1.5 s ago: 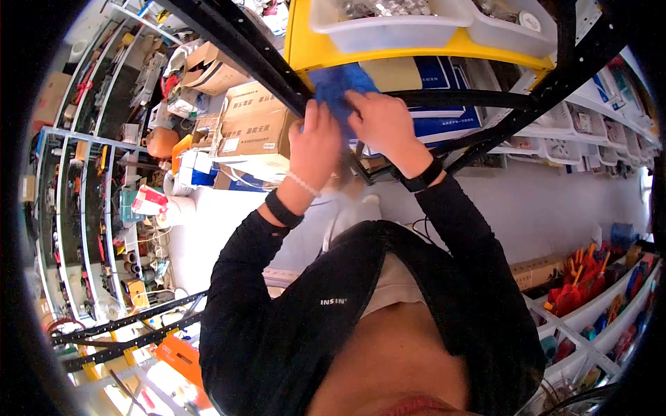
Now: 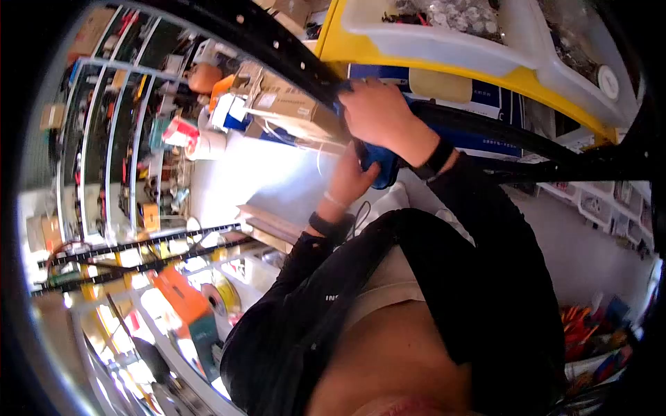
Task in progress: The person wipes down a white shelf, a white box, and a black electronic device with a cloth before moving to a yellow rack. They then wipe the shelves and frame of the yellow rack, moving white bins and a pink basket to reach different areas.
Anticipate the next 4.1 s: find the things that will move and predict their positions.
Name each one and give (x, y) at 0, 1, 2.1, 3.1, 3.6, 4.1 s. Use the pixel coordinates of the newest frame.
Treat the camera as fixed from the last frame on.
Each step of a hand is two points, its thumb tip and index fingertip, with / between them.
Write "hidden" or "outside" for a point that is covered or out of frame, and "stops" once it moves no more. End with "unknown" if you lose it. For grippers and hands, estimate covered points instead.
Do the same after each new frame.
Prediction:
blue and grey cleaning cloth: (377, 158) (376, 138) (372, 141) outside (330, 95) (381, 167)
left hand: (377, 161)/(367, 141) (342, 342)/(340, 343) outside (140, 6)/outside (327, 106)/(334, 102) (353, 183)/(355, 151)
right hand: (350, 104)/(350, 98) (373, 111)/(376, 99) (361, 117)/(347, 97) unknown

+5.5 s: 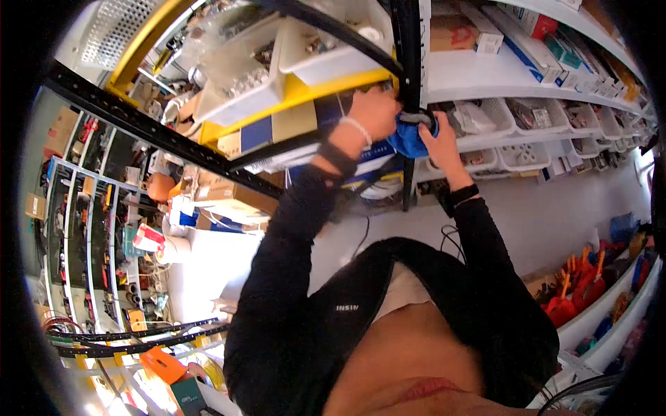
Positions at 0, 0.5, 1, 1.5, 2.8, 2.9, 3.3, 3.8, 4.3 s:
blue and grey cleaning cloth: (410, 135) (418, 169) (310, 49) (385, 39) (361, 23) (365, 23) (373, 46) (314, 119) (302, 27)
left hand: (386, 119)/(393, 114) (369, 150)/(370, 143) (288, 70)/(230, 52) (381, 35)/(369, 21) (387, 68)/(396, 49) (382, 67)/(396, 52) (366, 114)/(374, 109) (268, 149)/(295, 118) (209, 56)/(165, 55)
right hand: (419, 125)/(430, 114) (486, 167)/(485, 150) (404, 61)/(437, 67) (393, 78)/(395, 56) (462, 156)/(462, 149) (459, 155)/(459, 146) (465, 141)/(465, 131) (367, 141)/(340, 105) (453, 27)/(468, 5)

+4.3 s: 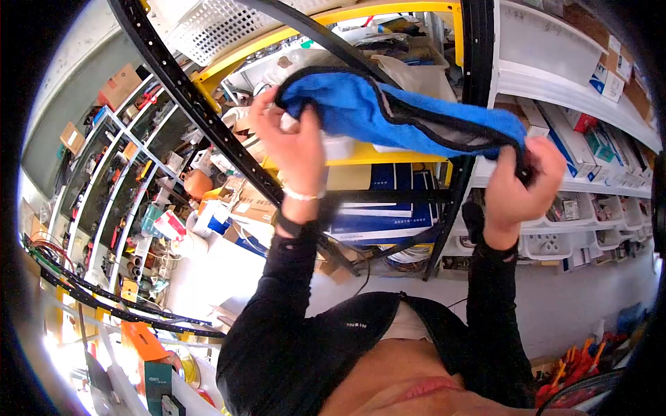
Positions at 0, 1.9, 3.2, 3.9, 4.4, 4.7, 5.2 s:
blue and grey cleaning cloth: (401, 116) (245, 45) (412, 256) (356, 257) (258, 192) (239, 183) (185, 263)
left hand: (313, 105)/(275, 88) (195, 33)/(198, 20) (132, 345)/(144, 337) (217, 293)/(210, 289) (272, 265)/(268, 248) (232, 282)/(234, 277) (189, 273)/(183, 265)
right hand: (509, 142)/(524, 129) (227, 2)/outside (435, 236)/(443, 212) (372, 245)/(371, 221) (259, 171)/(264, 153) (235, 169)/(241, 158) (182, 253)/(179, 249)

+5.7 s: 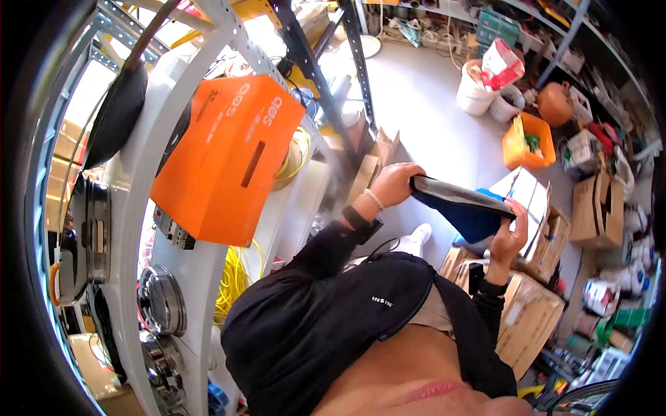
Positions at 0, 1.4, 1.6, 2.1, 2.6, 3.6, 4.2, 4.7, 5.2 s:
blue and grey cleaning cloth: (466, 208) outside outside outside outside (326, 65) (349, 60) (355, 63) (369, 58)
left hand: (412, 181)/(422, 173) outside outside outside outside (345, 74)/(341, 79) (350, 67)/(344, 72) (354, 69)/(349, 73) (363, 78)/(359, 79)
right hand: (507, 210)/(509, 203) outside outside outside/(336, 3) outside/(333, 1) (320, 56)/(305, 55) (321, 53)/(310, 58) (323, 55)/(309, 56) (366, 42)/(350, 37)

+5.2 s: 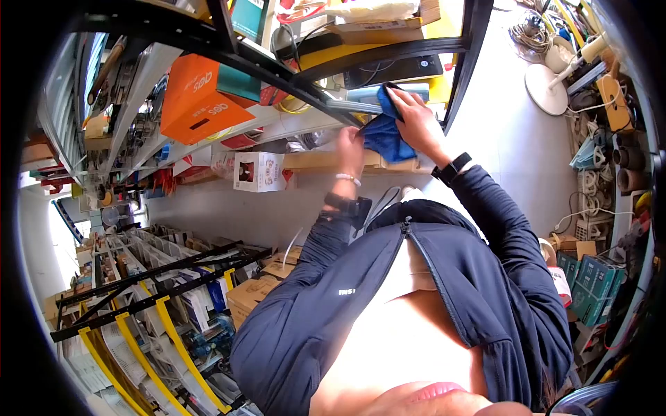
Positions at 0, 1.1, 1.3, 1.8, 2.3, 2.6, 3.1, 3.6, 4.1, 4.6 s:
blue and grey cleaning cloth: (388, 130) (504, 110) (498, 87) (511, 48) hidden hidden hidden hidden hidden hidden
left hand: (362, 134)/(360, 130) (479, 110)/(471, 110) (463, 94)/(453, 86) (532, 52)/(511, 48) unknown
right hand: (401, 116)/(389, 90) (529, 91)/(524, 87) (519, 68)/(507, 62) (523, 40)/(513, 38) (581, 10)/outside (556, 20)/(545, 11) unknown

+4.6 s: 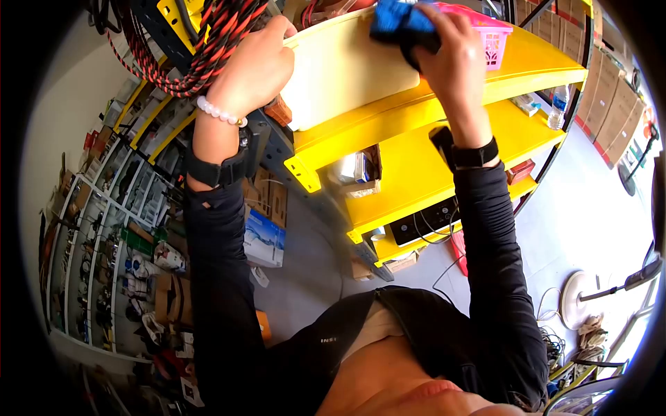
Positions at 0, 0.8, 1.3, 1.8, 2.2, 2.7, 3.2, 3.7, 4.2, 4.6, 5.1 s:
blue and grey cleaning cloth: (404, 25) (348, 69) (378, 70) (391, 90) (390, 93) (309, 40) (320, 42) (330, 82) (364, 70) (420, 82) (496, 86)
left hand: (281, 46)/(289, 36) (267, 31)/(288, 27) (273, 43)/(285, 30) (274, 37)/(289, 31) (278, 41)/(291, 30) (264, 23)/(272, 4) (260, 21)/(264, 1) (263, 25)/(273, 6) (278, 23)/(278, 3) (310, 35)/(289, 16) (435, 47)/(445, 11)
right hand: (416, 38)/(411, 8) (354, 86)/(337, 57) (388, 74)/(370, 62) (395, 127)/(373, 102) (394, 127)/(372, 104) (319, 66)/(296, 49) (338, 55)/(314, 28) (360, 92)/(344, 70) (375, 94)/(366, 80) (424, 108)/(412, 96) (507, 98)/(507, 79)

